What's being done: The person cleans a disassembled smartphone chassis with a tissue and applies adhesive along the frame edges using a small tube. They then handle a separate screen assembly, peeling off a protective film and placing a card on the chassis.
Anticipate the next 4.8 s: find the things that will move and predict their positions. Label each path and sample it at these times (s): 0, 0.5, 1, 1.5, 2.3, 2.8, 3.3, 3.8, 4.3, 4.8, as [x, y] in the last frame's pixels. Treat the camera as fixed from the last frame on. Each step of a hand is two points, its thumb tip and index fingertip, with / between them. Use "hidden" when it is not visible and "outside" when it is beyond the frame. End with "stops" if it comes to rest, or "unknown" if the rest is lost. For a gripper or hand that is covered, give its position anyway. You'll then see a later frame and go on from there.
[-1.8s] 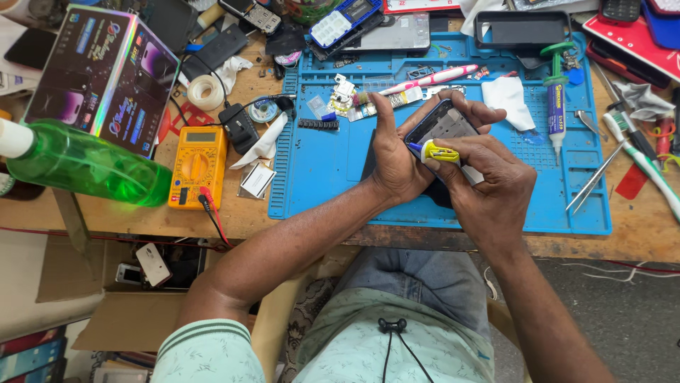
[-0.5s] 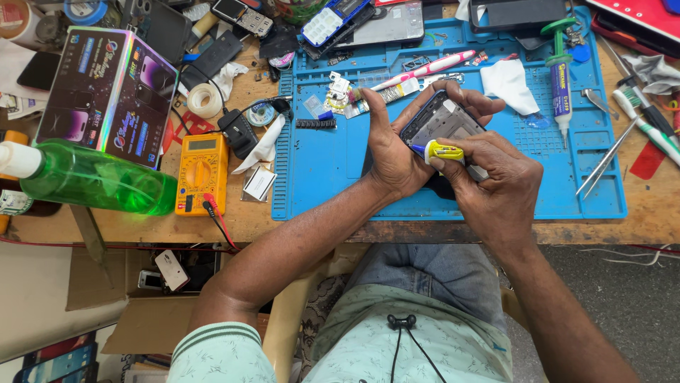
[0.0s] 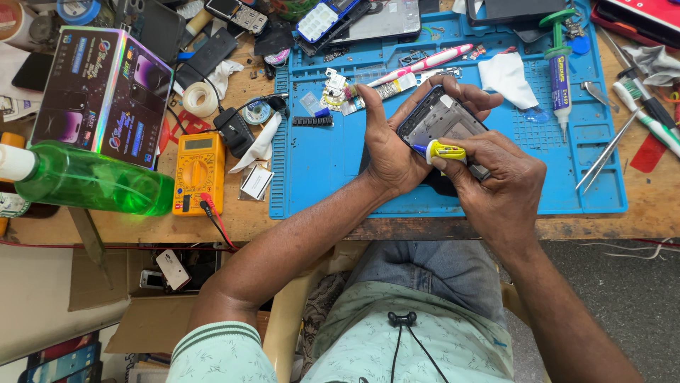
smartphone chassis: [447, 129] [447, 133] [448, 138] [453, 141] [454, 145] [453, 145] [450, 146] [447, 144] [445, 141] [453, 143]
yellow glue tube with blue nozzle: [444, 152] [452, 161] [467, 173] [481, 187] [500, 203] [506, 210] [510, 218] [505, 217] [571, 178] [628, 159]
left hand: [347, 91]/[452, 95] [346, 92]/[453, 102] [353, 96]/[459, 106] [356, 99]/[464, 110] [364, 105]/[467, 113] [363, 106]/[468, 111] [361, 107]/[464, 115] [356, 106]/[457, 112] [374, 86]/[463, 91] [431, 106]/[418, 78]
right hand: [437, 159]/[440, 143] [446, 169]/[446, 151] [462, 180]/[462, 163] [475, 193]/[477, 175] [492, 209]/[497, 193] [498, 215]/[503, 199] [504, 224]/[506, 209] [507, 228]/[502, 208] [562, 189]/[569, 170] [621, 166]/[625, 158]

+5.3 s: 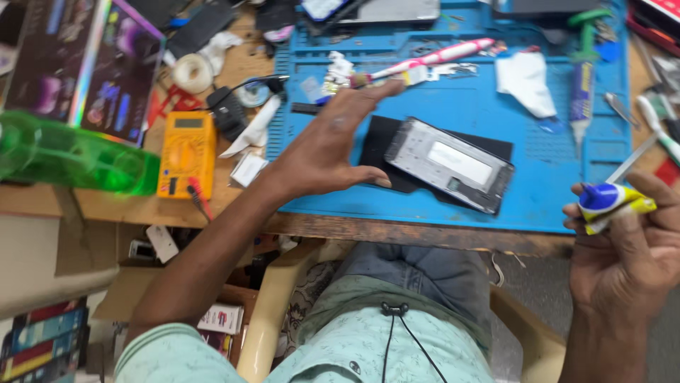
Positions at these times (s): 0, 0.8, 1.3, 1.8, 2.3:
yellow glue tube with blue nozzle: [613, 203] [569, 155] [463, 101] [393, 86] [384, 84]
left hand: [388, 187]/[398, 84] [347, 129]/[343, 79] [355, 170]/[353, 64] [349, 166]/[348, 56] [346, 160]/[347, 56]
right hand: [617, 209]/[625, 191] [574, 166]/[576, 155] [454, 115]/[462, 92] [390, 94]/[394, 80] [382, 90]/[384, 77]

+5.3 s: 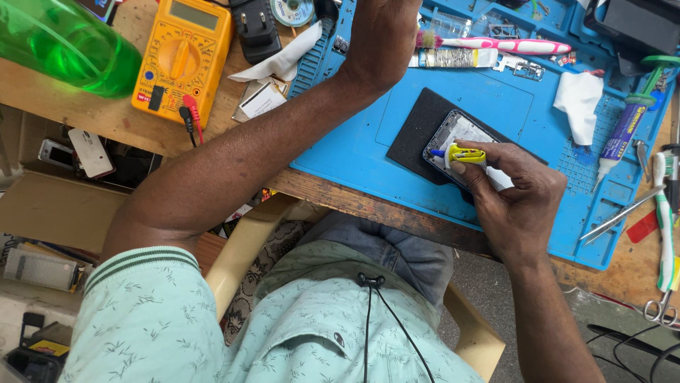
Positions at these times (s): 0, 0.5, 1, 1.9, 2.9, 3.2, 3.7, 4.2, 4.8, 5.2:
smartphone chassis: [474, 157] [474, 157] [474, 157] [484, 181] [490, 175] stops
yellow glue tube with blue nozzle: [464, 155] [471, 153] [628, 184] [650, 237] [558, 134] [536, 125] [520, 121] stops
right hand: [459, 164]/[464, 145] [466, 158]/[471, 142] [619, 193]/[624, 181] [639, 237]/[655, 234] [548, 142]/[562, 125] [526, 135]/[535, 119] [512, 128]/[524, 116] stops

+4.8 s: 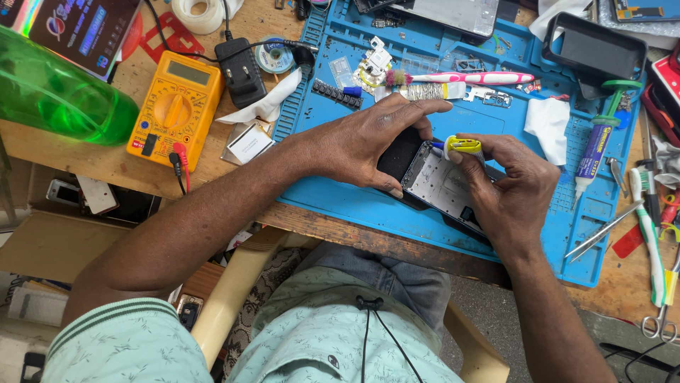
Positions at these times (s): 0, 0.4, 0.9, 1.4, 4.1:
smartphone chassis: [454, 190] [453, 191] [454, 188] [451, 185] [497, 279]
yellow glue tube with blue nozzle: [462, 146] [460, 146] [469, 166] [443, 190] hidden
left hand: [392, 201]/[451, 104] [394, 201]/[450, 105] [392, 200]/[451, 108] [389, 201]/[449, 112] [293, 205]/[290, 196]
right hand: [457, 152]/[462, 143] [454, 153]/[460, 142] [463, 170]/[466, 162] [439, 198]/[442, 181] [618, 324]/[614, 296]

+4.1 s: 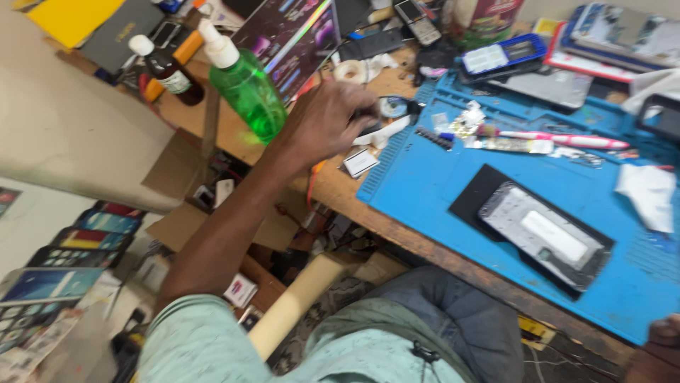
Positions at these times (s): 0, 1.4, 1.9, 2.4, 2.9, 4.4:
crumpled grayish tissue: hidden hidden outside outside outside [469, 103]
left hand: [373, 117]/[373, 111] outside outside outside [521, 368]/[538, 370] [445, 128]/[452, 120]

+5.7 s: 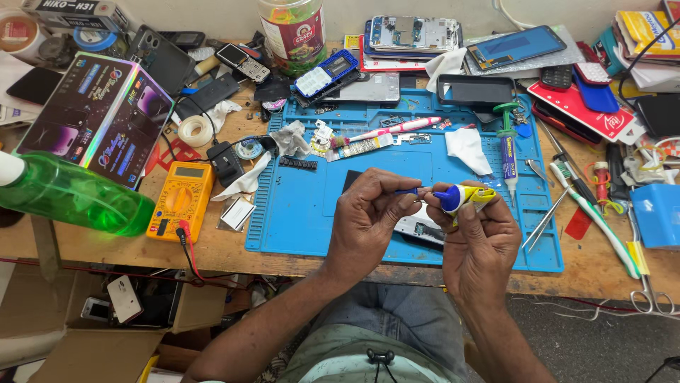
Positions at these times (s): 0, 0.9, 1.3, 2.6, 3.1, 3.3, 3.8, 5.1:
yellow glue tube with blue nozzle: [465, 198] [461, 197] [460, 197] [457, 200] [461, 205] [466, 210] [465, 207] [282, 119]
small blue glue cap: [409, 191] [409, 196] [410, 196] [408, 199] [407, 203] [407, 202] [413, 205] hidden
left hand: [413, 199]/[418, 188] [413, 205]/[418, 193] [415, 205]/[419, 192] [414, 208]/[418, 195] [414, 210]/[419, 198] [410, 211]/[414, 201] [411, 212]/[418, 204] [252, 134]/[248, 134]
right hand: [468, 204]/[462, 186] [464, 205]/[460, 188] [465, 204]/[459, 187] [462, 206]/[454, 191] [461, 212]/[458, 195] [455, 221]/[462, 201] [457, 217]/[460, 193] [488, 114]/[493, 92]

